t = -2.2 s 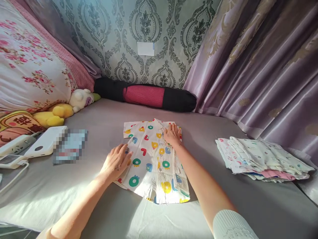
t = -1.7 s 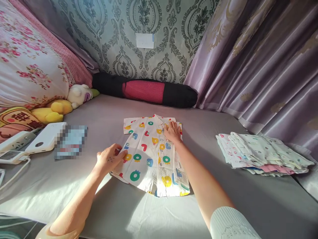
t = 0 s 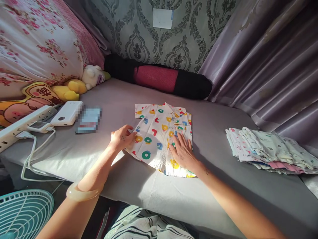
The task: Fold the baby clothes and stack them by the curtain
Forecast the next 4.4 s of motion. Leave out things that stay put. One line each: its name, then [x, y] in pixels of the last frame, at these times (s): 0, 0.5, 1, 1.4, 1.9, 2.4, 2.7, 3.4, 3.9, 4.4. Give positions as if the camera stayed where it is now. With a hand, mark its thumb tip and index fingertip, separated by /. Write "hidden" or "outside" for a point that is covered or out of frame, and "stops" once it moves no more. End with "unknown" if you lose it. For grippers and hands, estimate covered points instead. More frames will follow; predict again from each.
white baby shirt with colorful letters: [161, 139] [161, 139] [161, 139] [161, 139] [161, 139] [161, 139] [160, 142] [160, 142] [165, 141] [167, 143]
left hand: [136, 132]/[133, 131] [135, 132]/[133, 131] [135, 131]/[133, 130] [134, 131]/[133, 130] [133, 130]/[131, 131] [132, 131]/[131, 133] [131, 130]/[131, 134] [134, 131]/[133, 136] [138, 125]/[138, 130] [146, 135]/[148, 135]
right hand: [171, 145]/[173, 136] [153, 154]/[154, 142] [159, 127]/[158, 130] [160, 112]/[165, 107] [160, 112]/[164, 108] [145, 108]/[145, 111] [135, 111]/[137, 112] [145, 108]/[143, 107] [159, 106]/[158, 101] [168, 112]/[167, 108]

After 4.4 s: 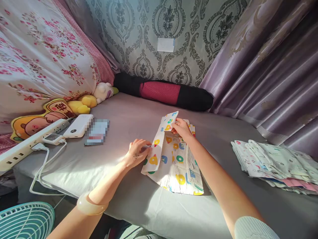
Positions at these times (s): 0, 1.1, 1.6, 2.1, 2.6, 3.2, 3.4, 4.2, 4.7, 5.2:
left hand: [151, 147]/[152, 147] [158, 161]/[161, 153] [156, 158]/[158, 153] [147, 146]/[149, 145] [144, 143]/[145, 143] [143, 143]/[145, 143] [143, 143]/[145, 143] [143, 143]/[146, 143] [145, 144]/[149, 144] [150, 146]/[152, 146]
right hand: [171, 124]/[171, 121] [159, 124]/[161, 120] [160, 123]/[161, 119] [164, 124]/[166, 120] [160, 126]/[162, 122] [156, 133]/[159, 126] [153, 138]/[157, 130] [149, 158]/[151, 146] [154, 151]/[152, 144] [183, 126]/[182, 124]

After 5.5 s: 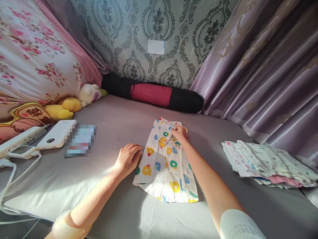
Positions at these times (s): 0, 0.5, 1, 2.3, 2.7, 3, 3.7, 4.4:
left hand: [140, 151]/[143, 151] [139, 151]/[142, 151] [138, 151]/[142, 150] [149, 166]/[153, 157] [149, 167]/[153, 157] [149, 167]/[152, 157] [152, 173]/[153, 158] [144, 156]/[142, 153]
right hand: [173, 129]/[173, 132] [167, 126]/[166, 126] [158, 132]/[157, 132] [153, 126]/[156, 122] [156, 129]/[159, 124] [157, 129]/[159, 124] [171, 135]/[173, 130] [187, 148]/[187, 141]

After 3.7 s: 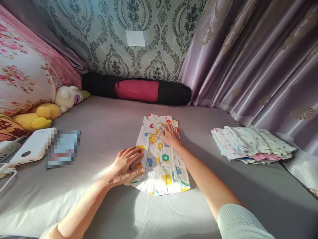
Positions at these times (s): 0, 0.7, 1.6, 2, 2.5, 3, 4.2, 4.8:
white baby shirt with colorful letters: [159, 155] [159, 155] [159, 154] [160, 154] [159, 154] [159, 149] [159, 141] [160, 140]
left hand: [144, 170]/[145, 155] [134, 154]/[133, 151] [137, 164]/[138, 157] [131, 184]/[138, 166] [125, 174]/[136, 166] [133, 166]/[135, 166] [148, 165]/[150, 152] [155, 165]/[160, 152]
right hand: [162, 130]/[163, 124] [178, 140]/[177, 134] [183, 168]/[181, 167] [191, 193]/[181, 176] [192, 183]/[179, 174] [189, 172]/[182, 171] [176, 163]/[172, 153] [159, 170]/[157, 153]

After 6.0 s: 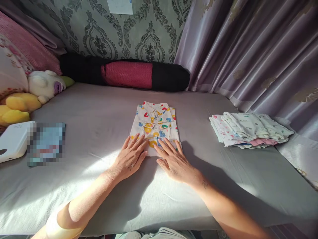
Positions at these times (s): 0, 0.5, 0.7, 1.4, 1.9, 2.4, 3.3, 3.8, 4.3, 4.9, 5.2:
white baby shirt with colorful letters: [156, 130] [156, 130] [156, 130] [156, 130] [155, 130] [154, 128] [154, 128] [156, 146] [158, 137] [158, 128] [158, 127]
left hand: [146, 153]/[149, 141] [144, 153]/[149, 141] [141, 150]/[145, 138] [140, 149]/[144, 138] [150, 155]/[150, 155] [149, 151]/[150, 153] [128, 149]/[142, 141] [125, 167]/[139, 162] [134, 138]/[135, 139] [137, 119]/[138, 123] [138, 117]/[139, 119]
right hand: [157, 161]/[154, 147] [159, 160]/[155, 147] [161, 156]/[159, 143] [166, 153]/[167, 139] [164, 153]/[159, 147] [161, 155]/[156, 150] [181, 147]/[168, 141] [192, 169]/[173, 164] [179, 140]/[177, 141] [176, 120]/[176, 125] [176, 119]/[175, 121]

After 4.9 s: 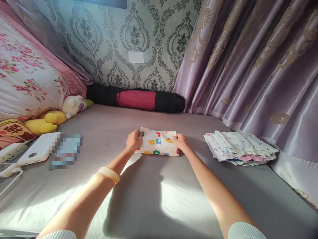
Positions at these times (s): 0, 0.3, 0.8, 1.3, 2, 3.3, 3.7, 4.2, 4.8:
left hand: [141, 134]/[141, 137] [141, 132]/[143, 134] [141, 133]/[141, 133] [150, 134]/[148, 131] [156, 138]/[157, 134] [149, 140]/[148, 132] [156, 145]/[155, 138] [156, 144]/[156, 140] [155, 140]/[156, 134]
right hand: [174, 137]/[174, 141] [174, 136]/[173, 138] [175, 137]/[175, 136] [169, 135]/[169, 132] [158, 139]/[158, 133] [168, 140]/[167, 134] [159, 144]/[160, 136] [159, 142]/[159, 138] unknown

